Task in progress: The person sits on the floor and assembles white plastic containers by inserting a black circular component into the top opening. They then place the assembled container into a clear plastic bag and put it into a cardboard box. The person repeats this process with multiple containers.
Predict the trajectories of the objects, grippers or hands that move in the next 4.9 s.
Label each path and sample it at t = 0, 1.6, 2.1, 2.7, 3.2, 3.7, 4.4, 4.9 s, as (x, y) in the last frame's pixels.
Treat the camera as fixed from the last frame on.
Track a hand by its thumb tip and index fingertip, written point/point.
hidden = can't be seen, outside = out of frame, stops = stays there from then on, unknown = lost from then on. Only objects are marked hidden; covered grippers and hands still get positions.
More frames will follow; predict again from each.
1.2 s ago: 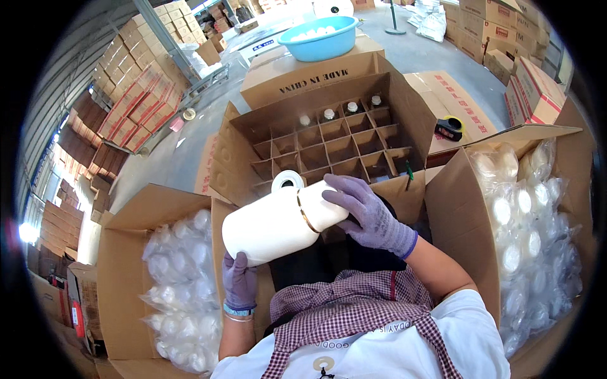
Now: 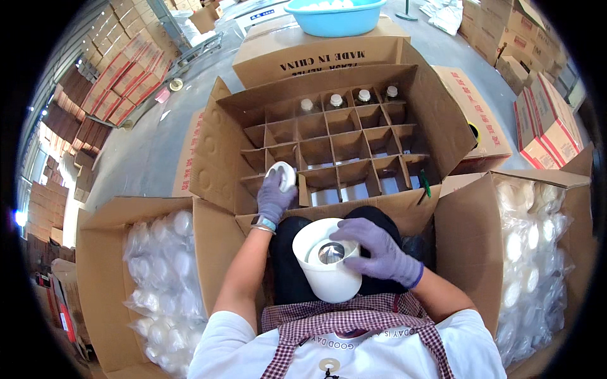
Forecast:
white thermos flask with handle: (328, 263) (336, 271) (338, 271) (336, 269) (336, 271) (337, 269) (338, 269) (366, 285)
white round flask base with black plug: (282, 176) (316, 204) (334, 231) (331, 233) (332, 234) (332, 232) (332, 227) (392, 254)
left hand: (295, 189)/(280, 167) (304, 243)/(301, 212) (312, 251)/(324, 236) (304, 258)/(318, 247) (319, 240)/(326, 229) (306, 253)/(323, 240) (290, 210)/(287, 199) (344, 289)/(334, 260)
right hand: (346, 264)/(338, 237) (337, 193)/(335, 185) (351, 240)/(337, 230) (347, 247)/(335, 240) (353, 223)/(338, 224) (349, 238)/(338, 234) (347, 246)/(338, 221) (362, 255)/(356, 233)

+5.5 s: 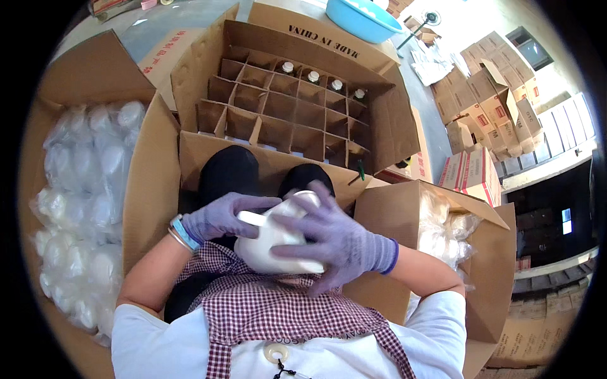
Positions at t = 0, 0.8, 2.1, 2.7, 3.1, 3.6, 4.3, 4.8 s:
white thermos flask with handle: (277, 242) (289, 219) (284, 246) (285, 206) (256, 215) (251, 214) (265, 217) (274, 218)
white round flask base with black plug: (311, 232) (314, 201) (316, 244) (325, 187) hidden hidden hidden hidden
small green-handled tool: (359, 172) (365, 160) (341, 265) (386, 159) (379, 169) (369, 180) stops
clear plastic bag: hidden hidden hidden hidden (407, 200) (409, 204) (510, 206) (324, 83)
left hand: (267, 237)/(284, 204) (271, 221)/(278, 192) (279, 228)/(297, 217) (282, 212)/(271, 199) (278, 245)/(269, 233) (274, 244)/(267, 235) (287, 243)/(305, 217) (323, 126)/(313, 104)
right hand: (303, 274)/(281, 216) (360, 167)/(364, 163) (345, 253)/(346, 244) (374, 162)/(369, 172) (355, 165)/(358, 156) (420, 200)/(417, 205) (548, 205)/(540, 182) (366, 45)/(331, 41)

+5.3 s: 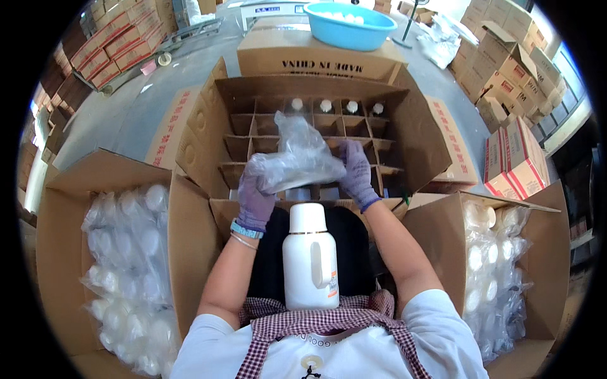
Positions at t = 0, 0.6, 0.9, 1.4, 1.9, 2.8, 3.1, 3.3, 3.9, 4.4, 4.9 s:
white thermos flask with handle: (310, 263) (307, 266) (309, 260) (464, 256) (504, 214) (503, 214) (503, 214) (503, 214) hidden hidden hidden
clear plastic bag: (296, 159) (308, 251) (313, 257) (472, 263) (508, 215) (509, 213) (509, 213) (509, 213) hidden hidden hidden
white thermos flask with handle: hidden hidden hidden hidden hidden hidden (483, 215) (483, 215) (512, 222) (347, 234) (225, 212)
white cup-shaped flask cap: hidden hidden hidden hidden hidden hidden (530, 209) (516, 214) (528, 244) (420, 314) (338, 165)
left hand: (271, 178)/(269, 166) (281, 321)/(281, 314) (284, 324)/(285, 318) (330, 315)/(343, 287) (332, 307)/(341, 281) (316, 284)/(317, 261) (306, 288)/(309, 266) (327, 292)/(333, 268) (319, 289)/(324, 266) (291, 239)/(302, 215) (182, 248)/(189, 223)
right hand: (329, 163)/(337, 146) (349, 317)/(345, 312) (319, 248)/(332, 240) (467, 279)/(462, 275) (503, 229)/(503, 231) (468, 209)/(485, 199) (522, 209)/(530, 202) (528, 197)/(518, 200) (536, 239)/(537, 225) (447, 303)/(405, 284) (323, 167)/(335, 148)

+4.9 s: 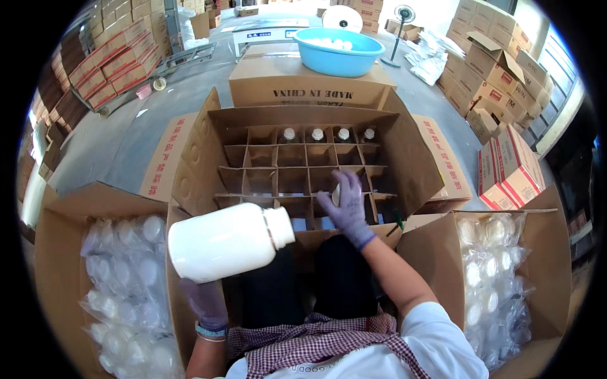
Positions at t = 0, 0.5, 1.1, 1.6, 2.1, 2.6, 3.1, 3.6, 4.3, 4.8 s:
white thermos flask with handle: (228, 242) (270, 248) (396, 169) (367, 201) (364, 188) (328, 274) (301, 304) (303, 324) (291, 335) (280, 303)
white round flask base with black plug: hidden hidden (296, 204) (297, 218) stops
silver glass flask liner with white stopper: (289, 135) (289, 135) (289, 135) (288, 138) (291, 124) (268, 325) (293, 315) (313, 307) (283, 326) (270, 306)
left hand: (185, 277)/(192, 252) (204, 263)/(226, 243) (297, 228)/(285, 208) (295, 150)/(283, 136) (287, 128)/(278, 109) (284, 302)/(265, 232) (276, 333)/(259, 301) (298, 327)/(288, 284) (265, 324)/(252, 285) (243, 318)/(238, 282)
right hand: (324, 198)/(335, 179) (320, 285)/(330, 231) (415, 225)/(432, 207) (408, 245)/(411, 231) (407, 227)/(409, 213) (382, 235)/(370, 219) (345, 262)/(335, 255) (321, 344)/(342, 289) (311, 368)/(324, 330) (287, 338)/(282, 297)

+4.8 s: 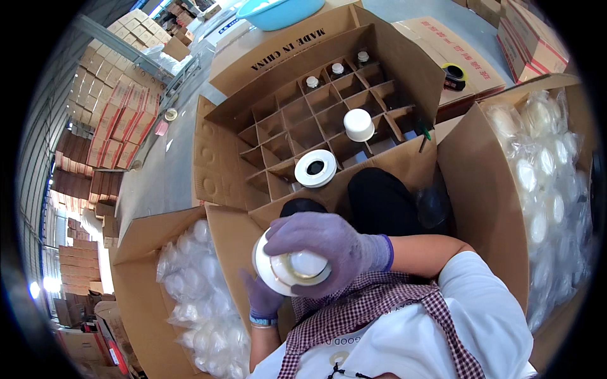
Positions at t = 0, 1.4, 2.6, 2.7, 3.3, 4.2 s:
white thermos flask with handle: (292, 258) (275, 238) (329, 251) (329, 251) (329, 251) (334, 235)
white cup-shaped flask cap: (358, 125) (334, 232) (348, 274) stops
white round flask base with black plug: (315, 169) (315, 169) (287, 178) (287, 177) (270, 199) (319, 198)
left hand: (285, 281)/(277, 249) (245, 268)/(243, 252) (312, 210)/(269, 180) (312, 212)/(267, 181) (262, 231)/(273, 179) (308, 214)/(321, 198)
right hand: (298, 291)/(268, 252) (339, 254)/(324, 204) (287, 180)/(286, 157) (287, 184)/(286, 161) (279, 208)/(276, 175) (336, 197)/(325, 194)

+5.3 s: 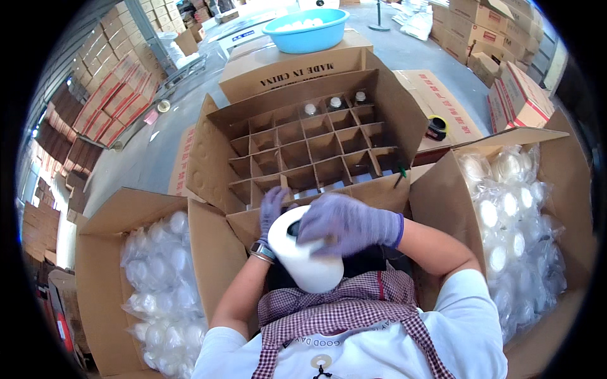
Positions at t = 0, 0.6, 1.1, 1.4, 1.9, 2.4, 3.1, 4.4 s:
white thermos flask with handle: (308, 254) (317, 276) (319, 291) (323, 272) (322, 278) (345, 273) (318, 259) (316, 252)
white round flask base with black plug: (298, 231) (321, 239) (340, 245) (351, 248) (352, 262) (371, 260) hidden hidden
clear plastic bag: hidden hidden hidden hidden hidden (471, 172) (478, 156) (282, 179)
left hand: (296, 204)/(287, 191) (304, 282)/(310, 246) (301, 296)/(314, 258) (318, 286)/(315, 244) (309, 290)/(313, 248) (327, 280)/(322, 258) (325, 284)/(317, 260) (264, 209)/(269, 199)
right hand: (316, 254)/(305, 244) (341, 300)/(288, 271) (354, 317)/(300, 307) (328, 275)/(305, 230) (343, 294)/(307, 246) (361, 259)/(356, 222) (486, 106)/(476, 107) (310, 174)/(309, 168)

